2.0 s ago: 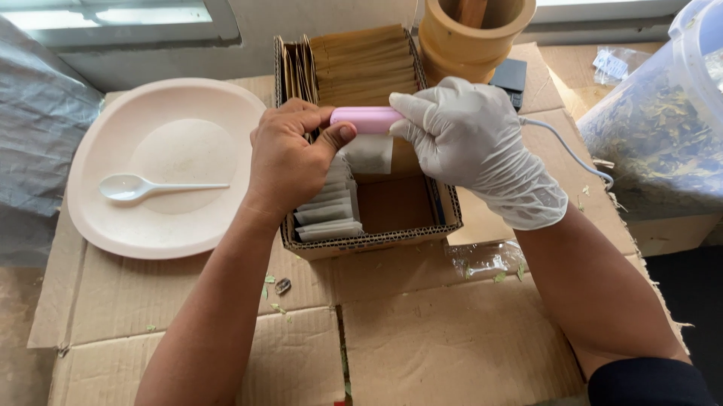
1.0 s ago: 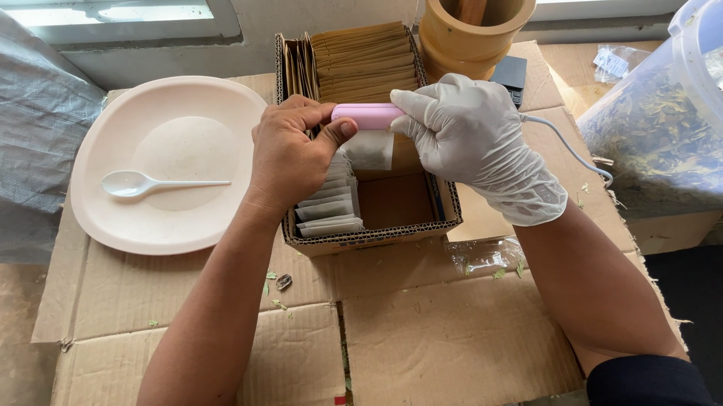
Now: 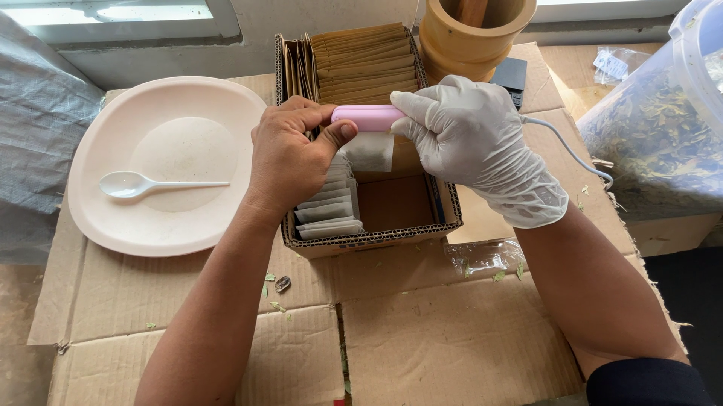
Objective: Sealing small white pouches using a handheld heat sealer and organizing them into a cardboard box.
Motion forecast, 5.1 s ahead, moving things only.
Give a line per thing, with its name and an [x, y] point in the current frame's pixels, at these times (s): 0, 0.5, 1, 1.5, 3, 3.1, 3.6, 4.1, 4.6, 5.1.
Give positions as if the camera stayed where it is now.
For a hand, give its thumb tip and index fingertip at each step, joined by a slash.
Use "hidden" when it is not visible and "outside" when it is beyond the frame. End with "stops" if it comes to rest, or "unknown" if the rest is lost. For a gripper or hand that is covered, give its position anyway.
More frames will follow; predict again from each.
pink handheld heat sealer: [381, 117] [381, 118] [381, 117] [381, 116] [396, 119] [401, 129] [423, 105] [506, 91] [515, 97] [535, 112]
small white pouch: [369, 151] [369, 151] [370, 151] [370, 151] [385, 152] [390, 162] [389, 177] stops
left hand: [353, 123]/[350, 117] [354, 123]/[349, 118] [354, 123]/[350, 117] [354, 123]/[351, 118] [370, 131]/[363, 120] [372, 136]/[359, 119] [379, 126]/[363, 94] [479, 116]/[466, 71] [484, 118]/[473, 92] [501, 138]/[491, 109]
right hand: [396, 121]/[395, 96] [396, 121]/[395, 96] [396, 121]/[395, 97] [396, 122]/[395, 96] [414, 121]/[409, 106] [416, 126]/[409, 107] [440, 110]/[434, 79] [518, 102]/[518, 71] [523, 104]/[524, 79] [536, 126]/[552, 119]

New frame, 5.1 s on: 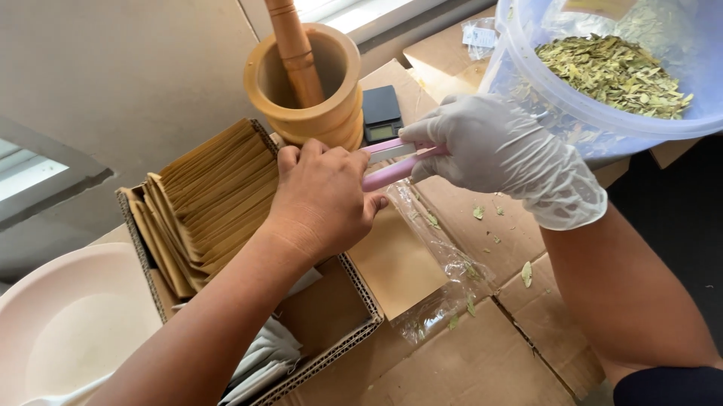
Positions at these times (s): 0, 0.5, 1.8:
left hand: [384, 199]/[365, 170] [387, 219]/[367, 187] [363, 204]/[370, 206]
right hand: [412, 173]/[423, 161] [410, 186]/[405, 150] [409, 188]/[418, 191]

